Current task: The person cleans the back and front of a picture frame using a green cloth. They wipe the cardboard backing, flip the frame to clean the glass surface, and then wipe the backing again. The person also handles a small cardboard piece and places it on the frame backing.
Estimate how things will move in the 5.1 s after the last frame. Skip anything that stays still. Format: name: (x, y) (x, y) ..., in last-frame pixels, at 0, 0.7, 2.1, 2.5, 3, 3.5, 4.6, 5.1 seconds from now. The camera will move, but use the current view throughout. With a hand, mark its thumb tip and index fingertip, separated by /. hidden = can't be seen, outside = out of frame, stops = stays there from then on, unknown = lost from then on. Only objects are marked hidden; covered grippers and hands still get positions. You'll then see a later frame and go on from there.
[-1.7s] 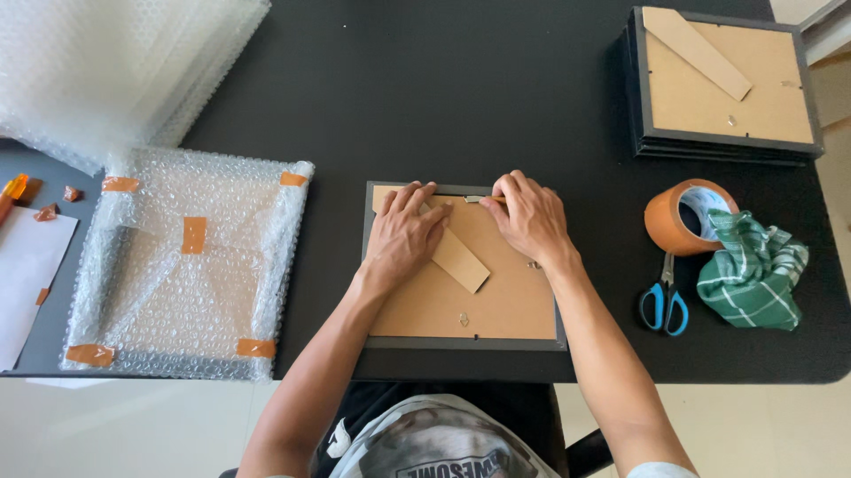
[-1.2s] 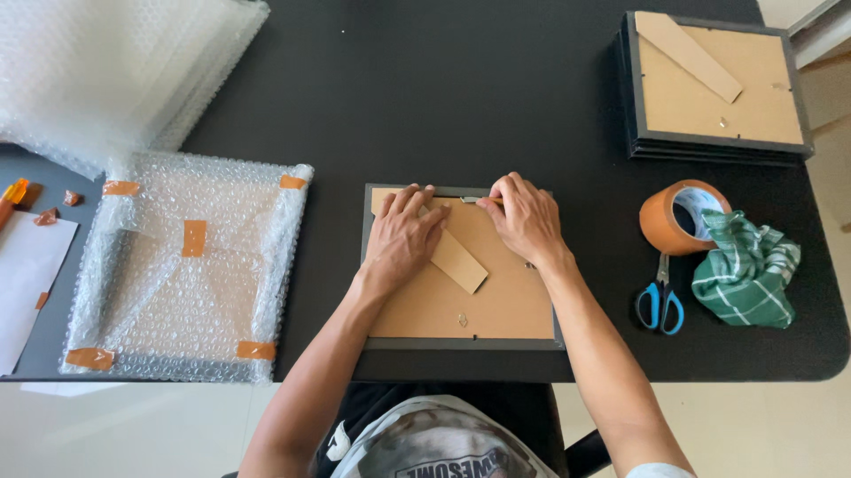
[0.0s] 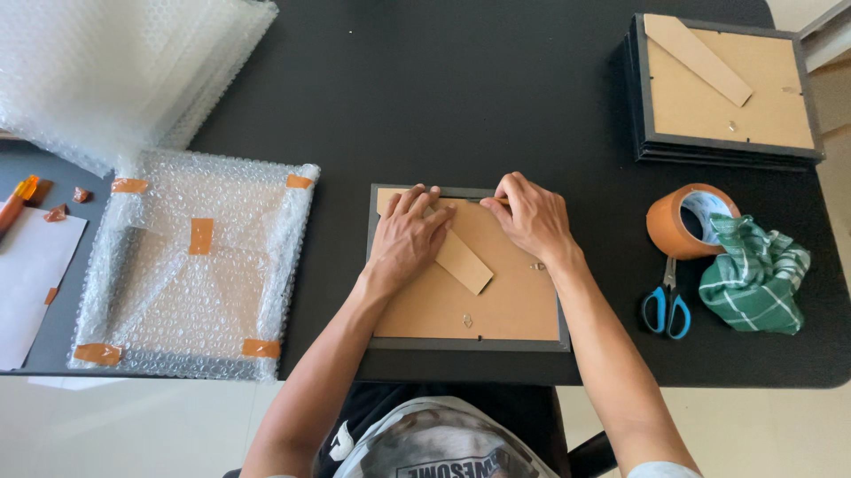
left hand: (447, 225)/(451, 218) (450, 225)/(453, 216) (450, 221)/(452, 215) (465, 204)/(462, 192) (457, 199)/(458, 198) (460, 197)/(458, 196) (470, 206)/(460, 189) (471, 199)/(460, 192)

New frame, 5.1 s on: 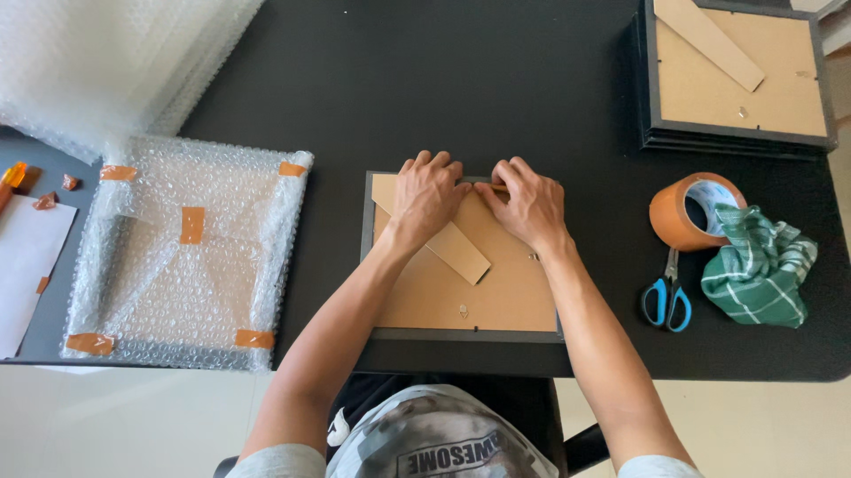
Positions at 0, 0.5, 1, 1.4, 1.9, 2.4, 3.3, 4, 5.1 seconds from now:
dark picture frame with cardboard backing: (461, 256) (463, 257) (463, 259) (444, 255) (452, 261) (465, 289) (464, 284) (463, 287) (469, 290)
small flat metal tool with orange handle: (493, 187) (499, 178) (583, 160) (587, 199) (560, 208) (515, 211) stops
left hand: (468, 190)/(456, 182) (463, 189)/(456, 182) (459, 190)/(455, 181) (419, 185)/(410, 177) (394, 223)/(384, 215) (396, 257)/(377, 252) (477, 213)/(480, 191) (475, 196)/(474, 190) (484, 213)/(484, 193)
right hand: (478, 189)/(499, 187) (488, 176)/(510, 179) (585, 157)/(588, 165) (598, 195)/(588, 203) (553, 208)/(562, 210) (513, 219)/(521, 211) (511, 218)/(522, 206) (510, 222)/(523, 216) (506, 213)/(521, 210)

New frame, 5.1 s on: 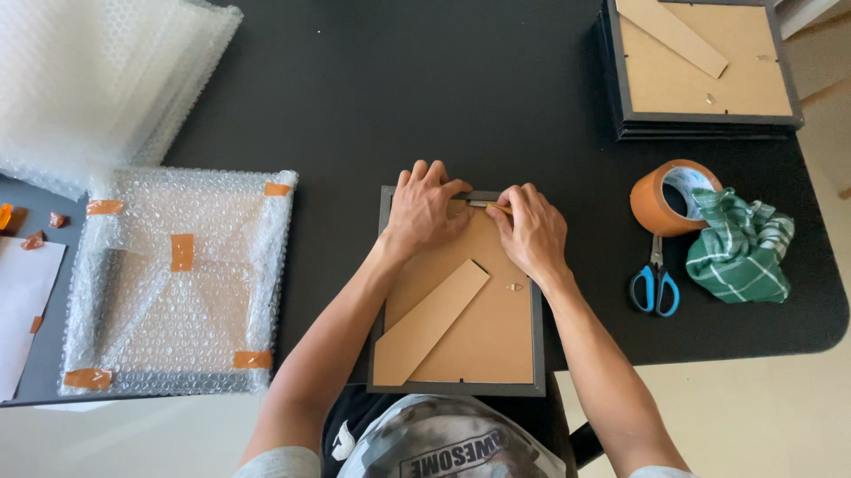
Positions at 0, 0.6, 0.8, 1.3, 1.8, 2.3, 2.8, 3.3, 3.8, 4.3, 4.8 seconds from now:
small flat metal tool with orange handle: (493, 206) (496, 206) (496, 206) (498, 205) (506, 203) (502, 203) (501, 203) (571, 205) (527, 208) (470, 211) (471, 210)
left hand: (468, 214)/(467, 194) (470, 209)/(467, 195) (467, 213)/(465, 196) (467, 208)/(465, 193) (451, 206)/(465, 196) (466, 214)/(467, 194) (466, 209)/(465, 194) (446, 190)/(440, 181) (364, 249)/(351, 249) (399, 233)/(383, 236) (435, 217)/(435, 200)
right hand: (490, 212)/(504, 208) (489, 211)/(504, 206) (489, 208)/(502, 205) (490, 206)/(504, 204) (494, 207)/(508, 203) (489, 204)/(504, 207) (489, 204)/(506, 202) (575, 206)/(575, 213) (531, 211)/(537, 214) (468, 216)/(475, 210) (467, 219)/(476, 208)

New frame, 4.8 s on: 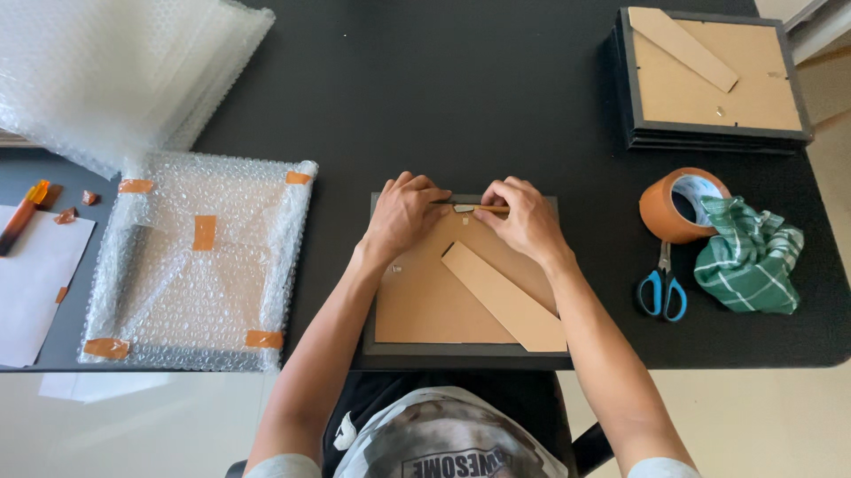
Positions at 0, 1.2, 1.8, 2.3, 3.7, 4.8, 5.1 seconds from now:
small flat metal tool with orange handle: (483, 208) (476, 206) (480, 205) (480, 204) (528, 179) (527, 195) (480, 195)
left hand: (447, 213)/(448, 197) (450, 214)/(449, 206) (453, 207)/(450, 205) (452, 204)/(451, 203) (453, 210)/(450, 199) (380, 259)/(368, 260) (430, 195)/(435, 185)
right hand: (478, 217)/(487, 206) (474, 212)/(485, 206) (475, 209)/(485, 205) (472, 208)/(486, 202) (533, 178)/(532, 180) (529, 196)/(530, 193) (479, 198)/(484, 191)

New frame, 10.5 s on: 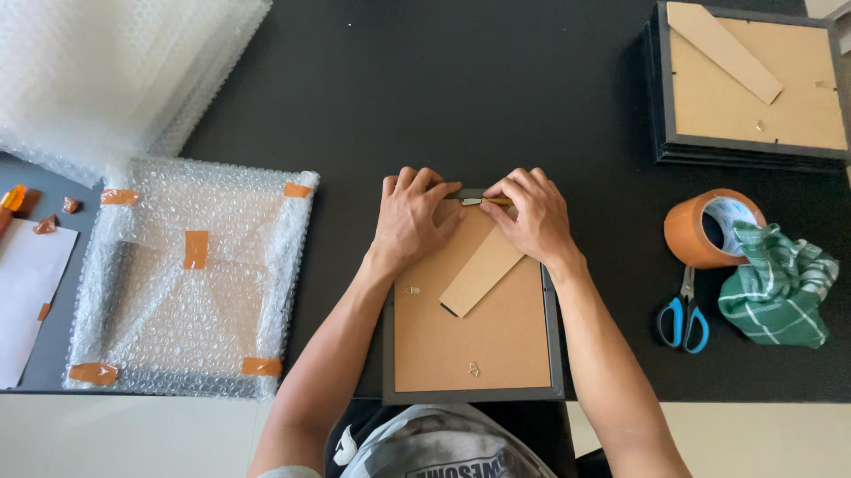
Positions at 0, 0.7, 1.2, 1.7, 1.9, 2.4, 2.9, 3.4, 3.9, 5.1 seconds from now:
small flat metal tool with orange handle: (488, 200) (490, 201) (490, 201) (490, 200) (491, 200) (491, 200) (491, 200) (493, 204) (490, 200) (526, 182)
left hand: (456, 220)/(458, 192) (460, 207)/(459, 205) (454, 205)/(459, 203) (450, 201)/(459, 201) (459, 208)/(459, 199) (458, 211)/(459, 194) (460, 206)/(461, 196) (453, 207)/(459, 194) (464, 212)/(460, 193) (461, 207)/(458, 202)
right hand: (482, 206)/(489, 197) (486, 207)/(490, 196) (479, 204)/(491, 196) (479, 201)/(493, 196) (480, 201)/(494, 195) (479, 204)/(493, 197) (479, 201)/(494, 198) (483, 205)/(498, 203) (481, 201)/(494, 199) (521, 179)/(533, 183)

